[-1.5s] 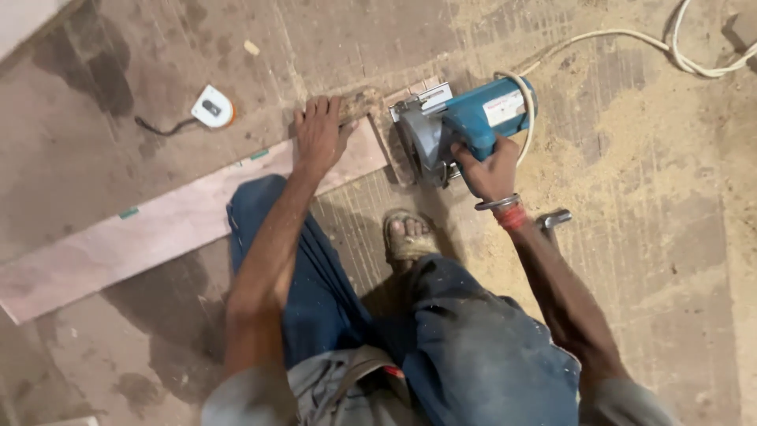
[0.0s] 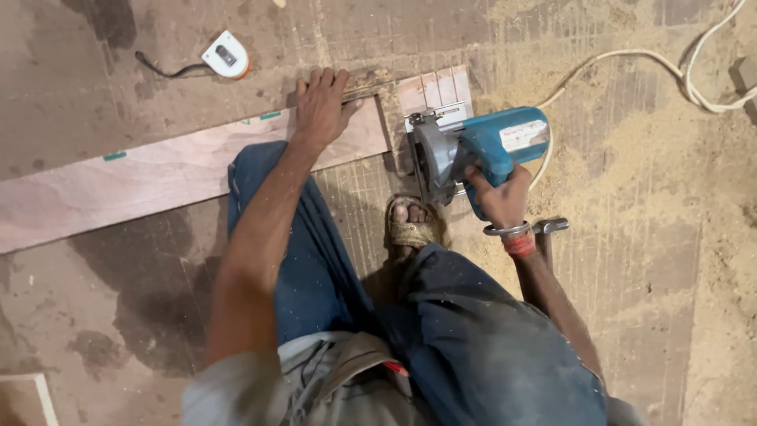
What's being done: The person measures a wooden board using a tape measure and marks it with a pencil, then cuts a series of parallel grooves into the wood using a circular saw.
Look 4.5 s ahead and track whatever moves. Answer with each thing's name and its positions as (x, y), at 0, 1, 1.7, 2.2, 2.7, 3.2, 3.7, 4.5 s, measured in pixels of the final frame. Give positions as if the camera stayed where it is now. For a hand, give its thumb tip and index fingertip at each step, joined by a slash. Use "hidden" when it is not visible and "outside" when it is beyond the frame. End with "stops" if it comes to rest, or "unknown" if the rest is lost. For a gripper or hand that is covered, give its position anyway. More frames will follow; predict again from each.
blue circular saw: (475, 151) (464, 67) (531, 208) (517, 214) (501, 143) (495, 130) (488, 76) (491, 135)
wooden T-square guide: (384, 102) (379, 103) (385, 90) (404, 92) (403, 93) (399, 85) (402, 95) (399, 84)
long pinkish plywood board: (213, 161) (213, 161) (265, 138) stops
left hand: (359, 103)/(346, 76) (360, 121)/(339, 78) (357, 158)/(345, 60) (374, 101)/(364, 68) (377, 95)/(366, 64) (373, 95)/(364, 65) (372, 100)/(362, 70) (376, 95)/(364, 65)
right hand: (469, 168)/(477, 165) (474, 57)/(491, 50) (518, 225)/(523, 203) (520, 220)/(517, 208) (497, 161)/(505, 157) (488, 152)/(496, 150) (476, 91)/(482, 88) (492, 157)/(499, 151)

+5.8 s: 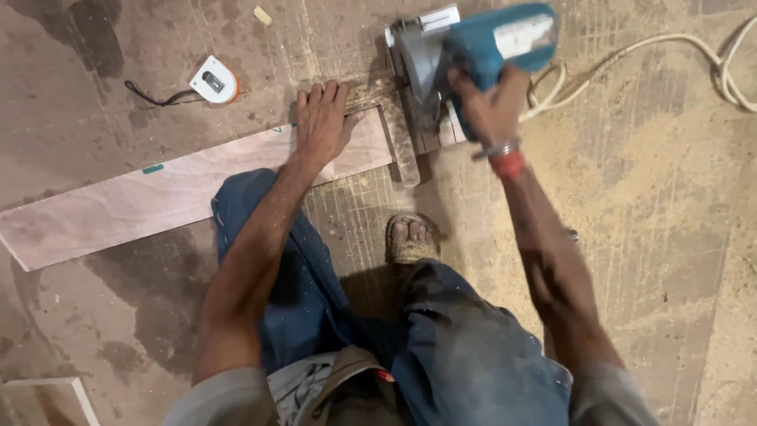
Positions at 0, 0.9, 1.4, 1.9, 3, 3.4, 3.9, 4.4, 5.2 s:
blue circular saw: (468, 62) (485, 171) (480, 152) (469, 71) (524, 258) (519, 264) (494, 173) (489, 165) (484, 115)
wooden T-square guide: (390, 111) (394, 105) (387, 112) (387, 121) (399, 101) (404, 104) (402, 112) (397, 108) (388, 107)
long pinkish plywood board: (246, 166) (246, 166) (246, 166) (246, 166) (311, 155) (292, 154) (283, 150) stops
left hand: (362, 116)/(349, 85) (368, 111)/(353, 82) (359, 117)/(345, 89) (358, 122)/(343, 91) (373, 172)/(362, 74) (375, 112)/(366, 76) (374, 113)/(362, 80) (372, 113)/(357, 81) (364, 114)/(350, 82)
right hand: (457, 73)/(478, 76) (478, 188)/(486, 187) (468, 177)/(477, 172) (454, 83)/(467, 78) (512, 289)/(510, 266) (521, 274)/(523, 257) (490, 193)/(497, 183) (480, 191)/(489, 191) (467, 143)/(477, 136)

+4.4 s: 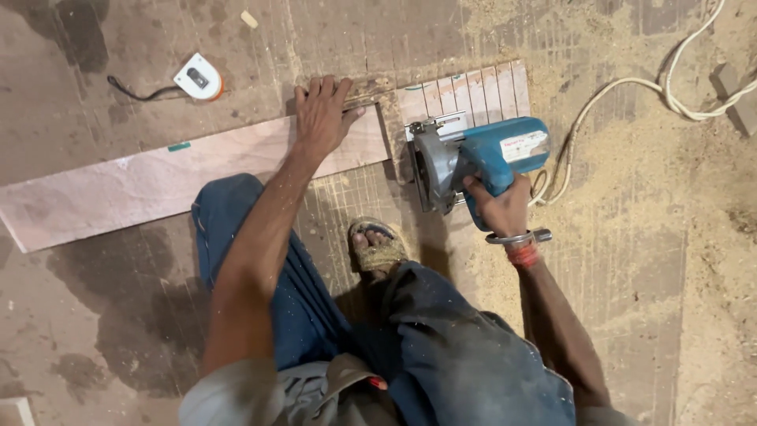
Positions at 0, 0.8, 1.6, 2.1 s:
blue circular saw: (475, 156) (470, 109) (482, 145) (473, 163)
right hand: (468, 180)/(477, 180) (456, 135)/(464, 129) (479, 157)/(484, 143) (467, 182)/(474, 182)

